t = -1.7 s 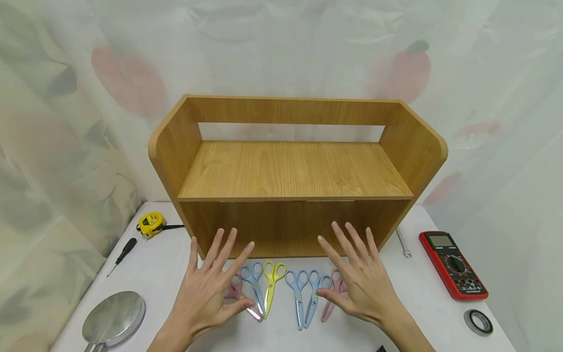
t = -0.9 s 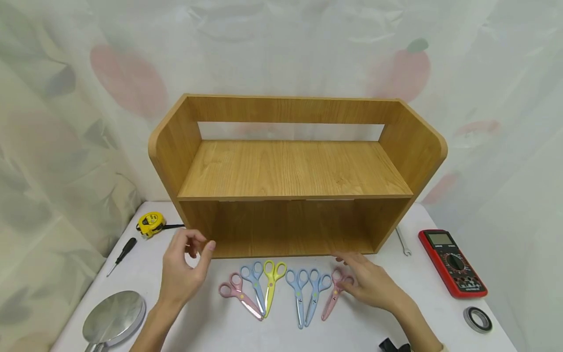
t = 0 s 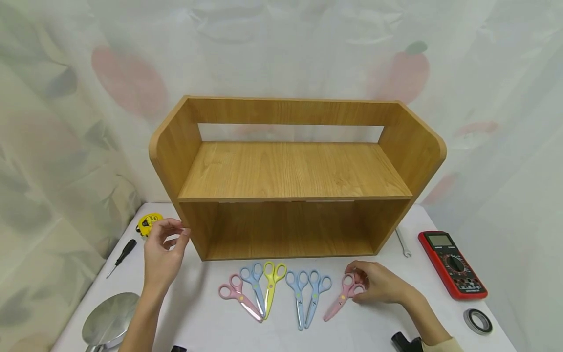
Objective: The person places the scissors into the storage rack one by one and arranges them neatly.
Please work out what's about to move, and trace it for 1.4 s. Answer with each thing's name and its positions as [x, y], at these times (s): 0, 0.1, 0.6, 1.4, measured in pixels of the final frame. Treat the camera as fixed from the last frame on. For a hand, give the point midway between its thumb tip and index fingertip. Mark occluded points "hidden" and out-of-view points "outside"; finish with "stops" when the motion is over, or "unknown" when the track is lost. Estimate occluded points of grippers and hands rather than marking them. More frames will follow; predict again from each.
right hand: [343, 289] [344, 289] [352, 303] unknown

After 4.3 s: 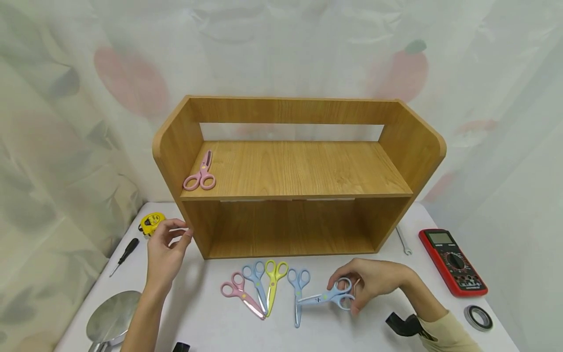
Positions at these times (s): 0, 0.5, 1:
light blue scissors: [329, 296] [286, 199] [246, 170]
right hand: [333, 302] [287, 218] [239, 182]

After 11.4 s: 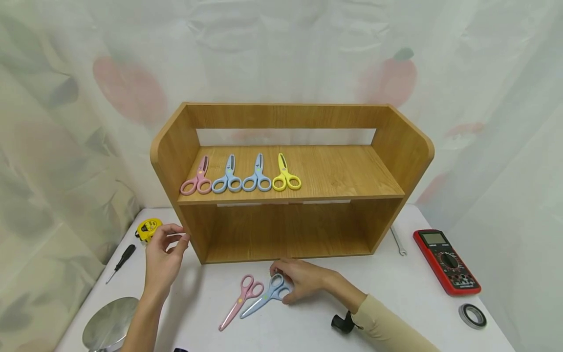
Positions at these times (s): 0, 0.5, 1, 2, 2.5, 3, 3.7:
light blue scissors: [267, 296] [273, 309] [299, 218] [312, 173] stops
pink scissors: [241, 299] [241, 299] [241, 299] [241, 299] [241, 299] [241, 299] [252, 303]
right hand: [271, 291] [279, 315] [300, 238] [311, 183] [281, 236] [243, 287] [258, 309]

